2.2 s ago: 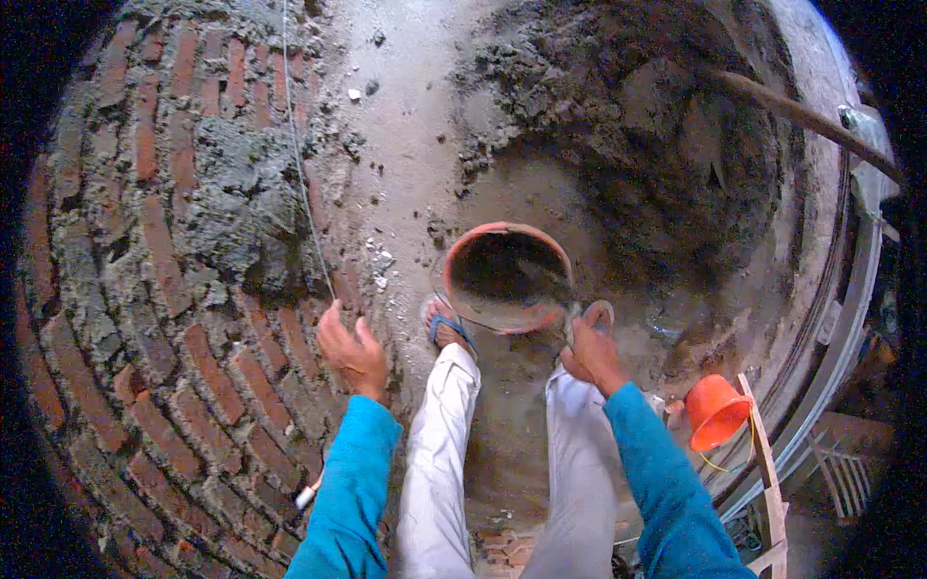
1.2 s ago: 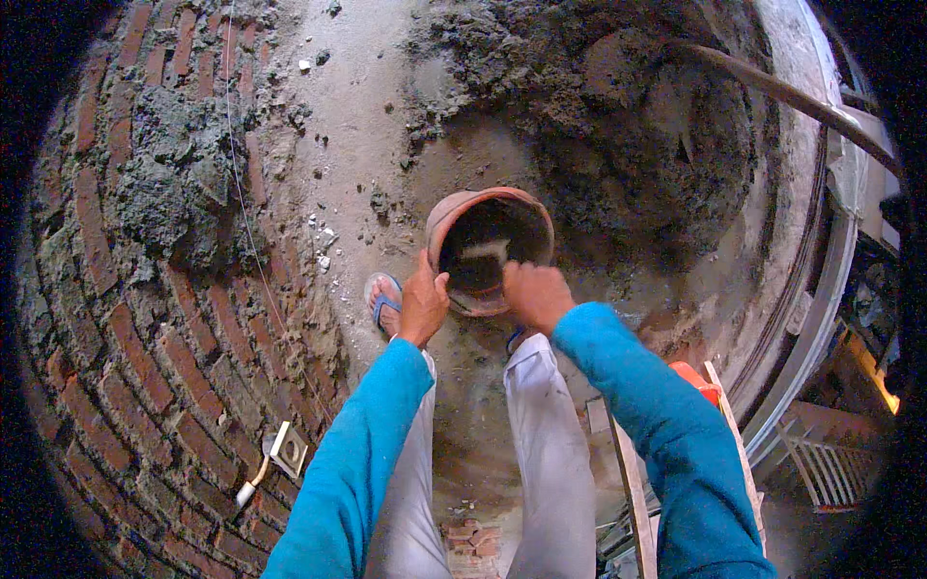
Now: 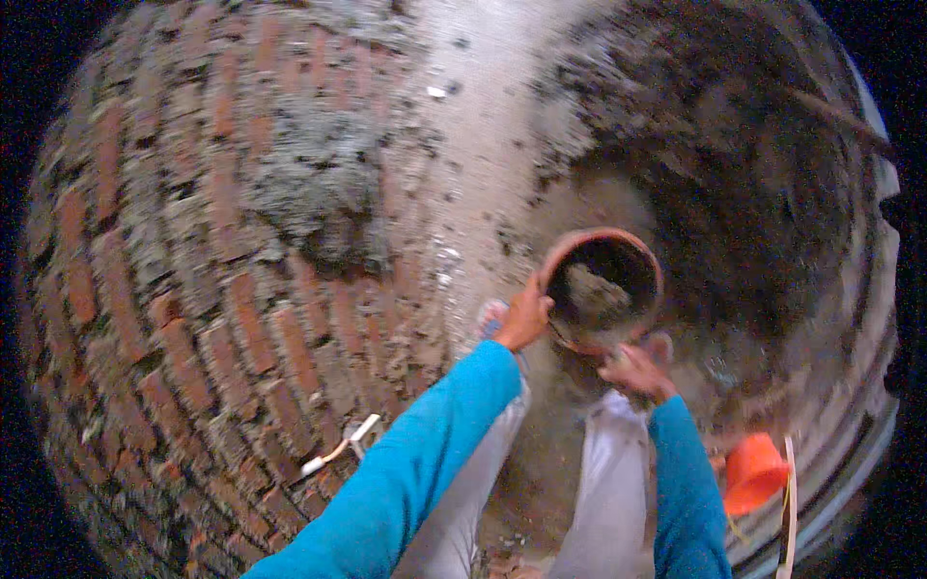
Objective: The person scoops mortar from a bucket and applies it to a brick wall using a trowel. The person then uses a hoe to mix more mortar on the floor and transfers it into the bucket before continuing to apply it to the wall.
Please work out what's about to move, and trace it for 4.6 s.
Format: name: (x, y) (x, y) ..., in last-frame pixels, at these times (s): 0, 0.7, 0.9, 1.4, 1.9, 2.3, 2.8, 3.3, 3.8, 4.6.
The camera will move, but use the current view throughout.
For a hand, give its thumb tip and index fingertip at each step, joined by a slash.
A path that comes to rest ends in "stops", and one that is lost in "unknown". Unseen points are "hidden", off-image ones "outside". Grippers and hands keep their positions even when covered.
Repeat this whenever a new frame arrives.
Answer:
mortar-stained red bucket: (601, 291) (572, 281) (572, 281) (572, 281) (572, 281) (572, 281) (573, 278) (614, 290) (591, 303) (559, 302)
wooden-handled trowel: (605, 321) (574, 300) (532, 281) (495, 231) (382, 156) (570, 314) (584, 273) (615, 322) (609, 317) (487, 265)
thin white guide string: (376, 214) (376, 214) (376, 214) (352, 174) (323, 173) (371, 171) (376, 214) (376, 214) (376, 214) (382, 226)
left hand: (545, 300)/(538, 272) (465, 404)/(459, 378) (434, 442)/(423, 416) (385, 306)/(390, 306) (356, 326)/(365, 328) (396, 305)/(399, 301) (546, 318)/(533, 298) (571, 326)/(556, 291) (543, 333)/(529, 301) (406, 313)/(403, 300)
right hand: (601, 364)/(610, 346) (558, 365)/(570, 343) (508, 349)/(525, 323) (467, 273)/(477, 273) (379, 199)/(391, 202) (551, 385)/(565, 371) (585, 306)/(597, 295) (611, 347)/(614, 329) (612, 370)/(620, 353) (478, 328)/(488, 311)

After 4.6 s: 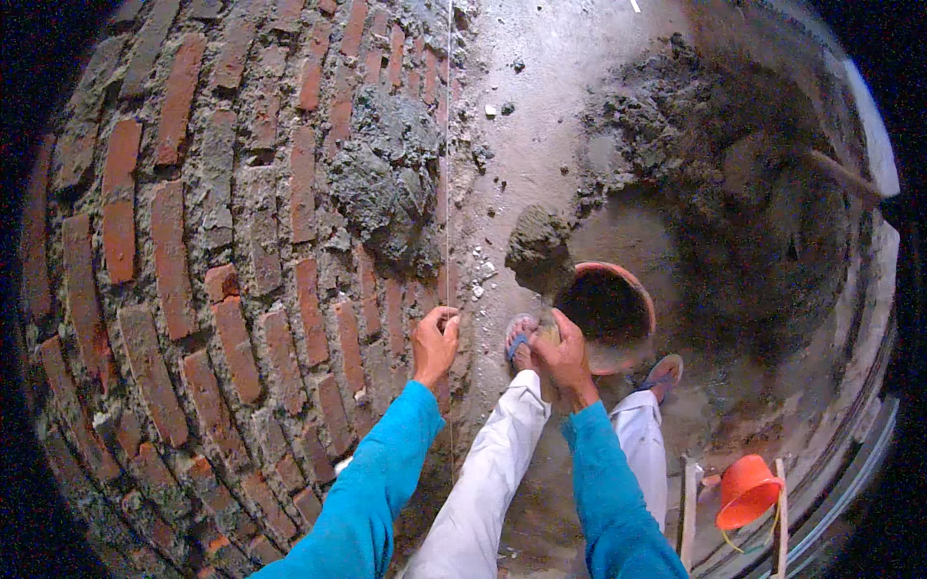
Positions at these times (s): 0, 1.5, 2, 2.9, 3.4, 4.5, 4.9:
mortar-stained red bucket: (605, 317) (605, 317) (605, 317) (627, 325) (552, 396) outside hidden
wooden-handled trowel: (543, 279) (671, 393) (626, 341) (628, 333) (650, 270) hidden hidden
left hand: (455, 318)/(452, 306) (462, 318)/(444, 301) (535, 347)/(523, 324) (573, 345)/(561, 316) (530, 427)/(514, 407) (590, 576)/(573, 516) outside/(564, 417)
right hand: (532, 337)/(539, 322) (643, 444)/(657, 425) (631, 388)/(643, 369) (628, 388)/(636, 362) (604, 328)/(626, 297) (835, 529)/(846, 501) unknown

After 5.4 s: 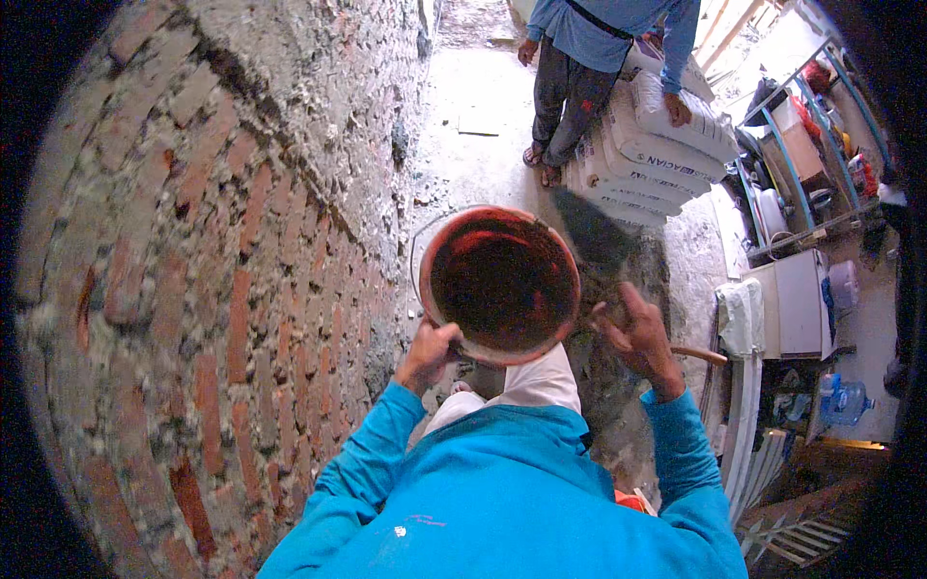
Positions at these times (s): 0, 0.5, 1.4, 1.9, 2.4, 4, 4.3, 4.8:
mortar-stained red bucket: (500, 285) (481, 110) (471, 78) (471, 61) (472, 64) (466, 65) (467, 58) (466, 125)
wooden-handled trowel: (600, 258) (485, 138) (474, 98) (504, 78) (480, 99) (509, 105) (495, 120) (477, 99)
left hand: (460, 333)/(465, 326) (456, 140)/(441, 113) (437, 102)/(432, 80) (444, 80)/(435, 61) (438, 87)/(426, 62) (444, 89)/(427, 67) (450, 82)/(429, 63) (446, 152)/(444, 151)
right hand: (601, 324)/(609, 302) (495, 143)/(496, 139) (475, 103)/(472, 108) (512, 87)/(514, 82) (475, 100)/(477, 107) (507, 107)/(506, 105) (486, 118)/(487, 125) (489, 118)/(491, 121)

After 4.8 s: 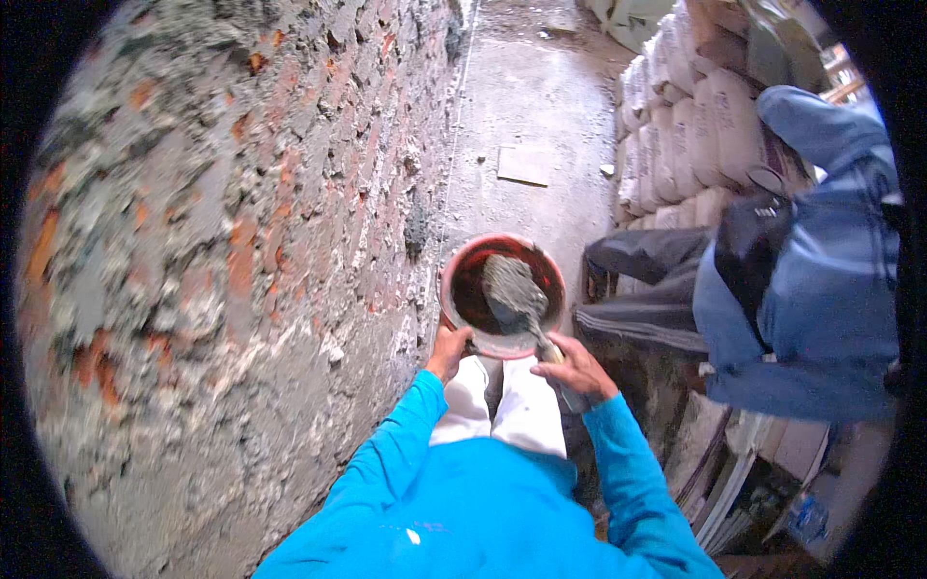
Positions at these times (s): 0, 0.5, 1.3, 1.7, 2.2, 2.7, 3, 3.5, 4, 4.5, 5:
mortar-stained red bucket: (503, 295) (528, 281) (507, 280) (507, 280) (507, 280) (507, 280) (507, 280) (505, 281) (521, 252) (535, 224) (556, 212)
wooden-handled trowel: (523, 304) (520, 260) (482, 269) (498, 270) (452, 276) (521, 300) (525, 290) (500, 293) (525, 270) (535, 257) (547, 253)
thin white guide string: (450, 159) (450, 159) (484, 213) (476, 220) (450, 223) (446, 229) stops
left hand: (471, 336)/(470, 316) (508, 308)/(506, 301) (440, 297)/(433, 291) (429, 294)/(431, 296) (414, 293)/(418, 299) (431, 303)/(424, 297) (437, 302)/(427, 294) (487, 303)/(479, 295) (492, 275)/(489, 254) (499, 248)/(498, 222) (514, 232)/(510, 206)
right hand: (532, 373)/(536, 356) (516, 298)/(520, 292) (470, 294)/(476, 291) (484, 293)/(487, 284) (435, 305)/(442, 297) (519, 333)/(526, 323) (529, 318)/(533, 312) (509, 306)/(512, 303) (526, 298)/(528, 284) (541, 273)/(544, 262) (544, 269)/(548, 262)

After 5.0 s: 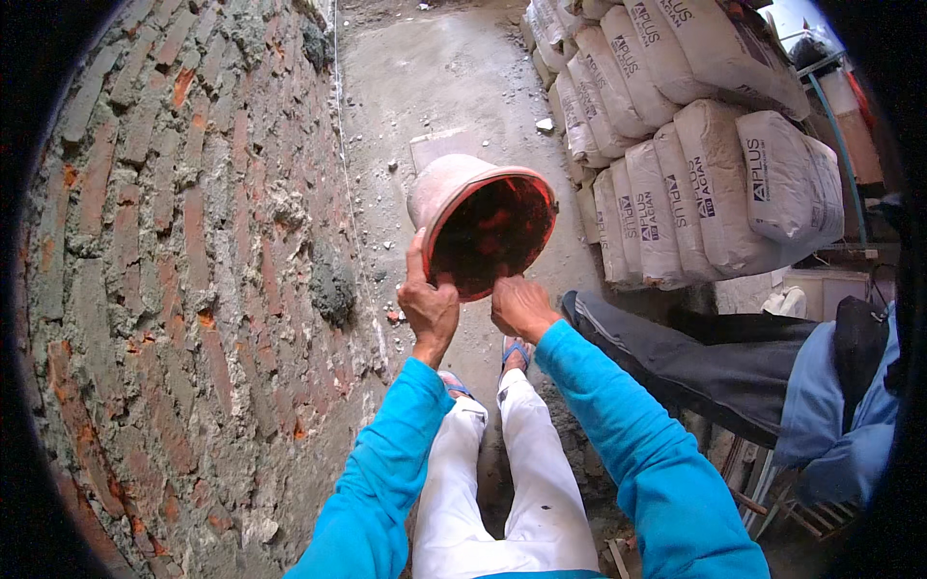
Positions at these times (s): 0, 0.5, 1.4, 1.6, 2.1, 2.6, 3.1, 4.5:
mortar-stained red bucket: (482, 227) (519, 214) (466, 294) (449, 308) (449, 308) (460, 309) (498, 338) (513, 392)
wooden-handled trowel: (501, 271) (521, 286) (460, 300) (465, 277) (336, 344) (510, 314) (500, 367) (617, 523)
left hand: (439, 267)/(418, 231) (436, 259)/(425, 222) (457, 337)/(444, 327) (448, 356)/(434, 353) (444, 449)/(431, 445) (441, 340)/(426, 339) (448, 377)/(446, 377) (591, 451)/(585, 446)
right hand: (504, 294)/(507, 281) (508, 281)/(500, 285) (479, 336)/(466, 327) (470, 317)/(464, 301) (334, 382)/(343, 361) (523, 350)/(527, 339) (509, 413)/(515, 399) (606, 543)/(608, 539)

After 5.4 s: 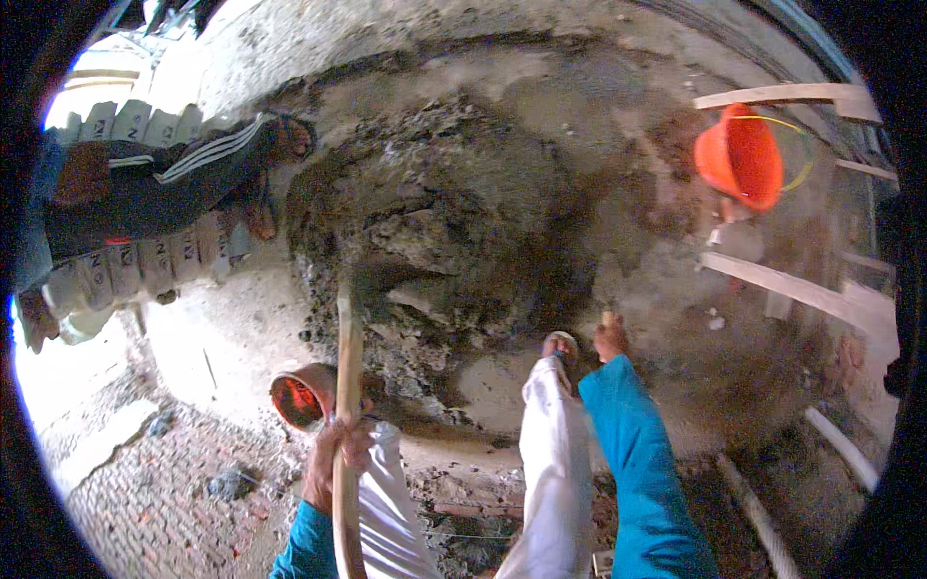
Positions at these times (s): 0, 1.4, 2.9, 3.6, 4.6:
wooden-handled trowel: (608, 297) (389, 426) hidden hidden hidden
long wooden-handled hoe: (348, 398) (203, 416) (259, 488) (209, 437) (208, 559)
left hand: (343, 417)/(364, 404) (406, 494)/(419, 495) (444, 505)/(440, 504) (371, 497)/(391, 499) outside
right hand: (594, 326)/(609, 318) (314, 289)/(322, 294) (301, 437)/(301, 428) (254, 340)/(258, 343) (258, 435)/(261, 436)

